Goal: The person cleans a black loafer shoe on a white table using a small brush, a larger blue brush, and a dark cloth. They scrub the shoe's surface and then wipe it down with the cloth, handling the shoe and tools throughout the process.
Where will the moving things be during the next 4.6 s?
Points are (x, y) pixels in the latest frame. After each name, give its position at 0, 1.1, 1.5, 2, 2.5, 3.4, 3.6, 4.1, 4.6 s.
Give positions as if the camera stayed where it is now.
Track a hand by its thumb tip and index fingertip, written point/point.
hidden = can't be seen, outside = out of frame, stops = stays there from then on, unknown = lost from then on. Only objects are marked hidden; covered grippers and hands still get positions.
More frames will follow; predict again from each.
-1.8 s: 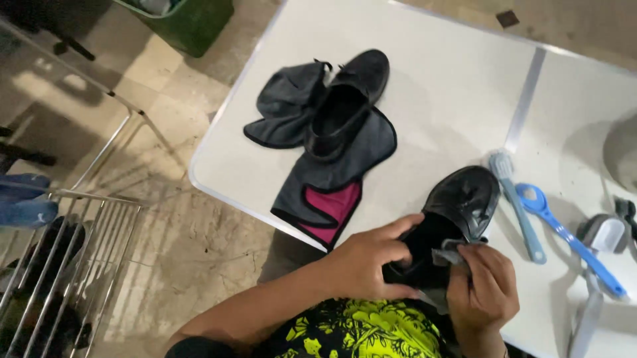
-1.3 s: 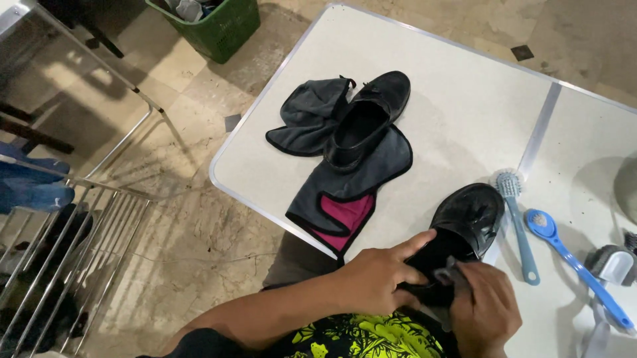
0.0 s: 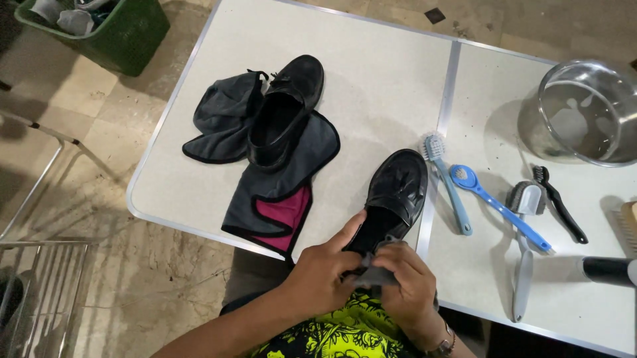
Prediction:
black tassel loafer: (390, 207) (364, 188) (370, 194) (383, 203) (357, 213) (358, 255) (359, 261) (353, 263) (358, 269)
dark grey wiping cloth: (374, 271) (407, 254) (447, 250) (446, 256) (420, 254) (420, 243) (416, 225) (407, 220) (410, 204)
left hand: (354, 277)/(357, 277) (374, 259)/(365, 255) (347, 230)/(362, 223) (403, 227)/(380, 223) (418, 241)/(402, 241) (407, 238)/(416, 239) (393, 230)/(422, 219) (389, 229)/(412, 207) (392, 228)/(411, 209)
right hand: (371, 264)/(374, 265) (426, 248)/(427, 243) (485, 242)/(482, 235) (478, 254)/(480, 237) (415, 249)/(441, 229) (433, 253)/(436, 228) (420, 236)/(417, 224) (389, 258)/(405, 227) (409, 218)/(399, 199)

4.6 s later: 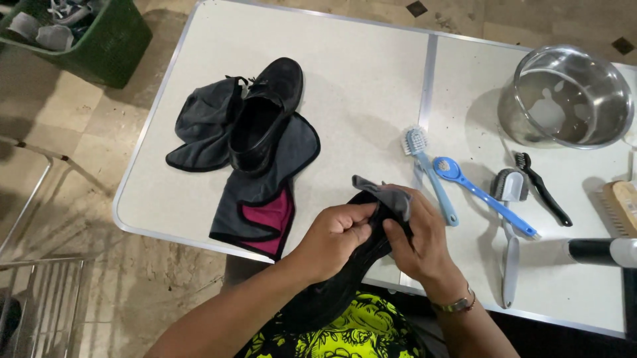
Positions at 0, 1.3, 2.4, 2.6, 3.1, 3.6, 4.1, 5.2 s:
black tassel loafer: (343, 268) (347, 273) (337, 268) (349, 251) (340, 231) (339, 234) (340, 231) (338, 218)
dark grey wiping cloth: (389, 201) (403, 217) (377, 241) (347, 280) (419, 220) (381, 212) (416, 219) (359, 256)
left hand: (375, 226)/(393, 206) (363, 245)/(372, 222) (360, 232)/(371, 213) (358, 217)/(371, 195) (368, 248)/(369, 204) (364, 247)/(346, 245) (351, 236)/(344, 229) (299, 200)/(305, 210)
right hand: (388, 216)/(379, 197) (397, 234)/(394, 210) (369, 283)/(380, 257) (328, 286)/(352, 277) (452, 205)/(437, 208) (367, 226)/(376, 248) (434, 210)/(427, 215) (346, 293)/(330, 258)

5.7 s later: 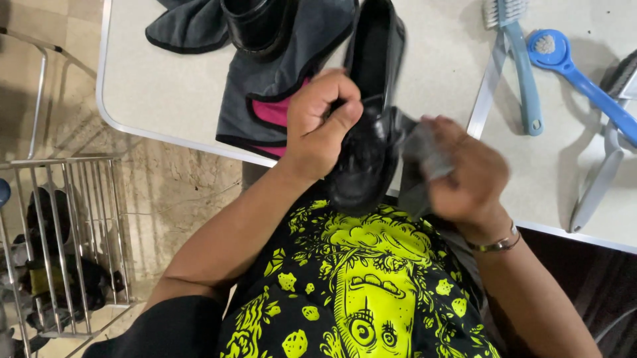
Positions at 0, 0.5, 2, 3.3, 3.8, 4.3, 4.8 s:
dark grey wiping cloth: (422, 157) (407, 159) (415, 170) stops
left hand: (364, 100)/(358, 111) (396, 87)/(378, 88) (391, 96)/(379, 94) stops
right hand: (427, 155)/(427, 129) (401, 169)/(398, 151) (358, 212)/(329, 186) (400, 214)/(372, 195) stops

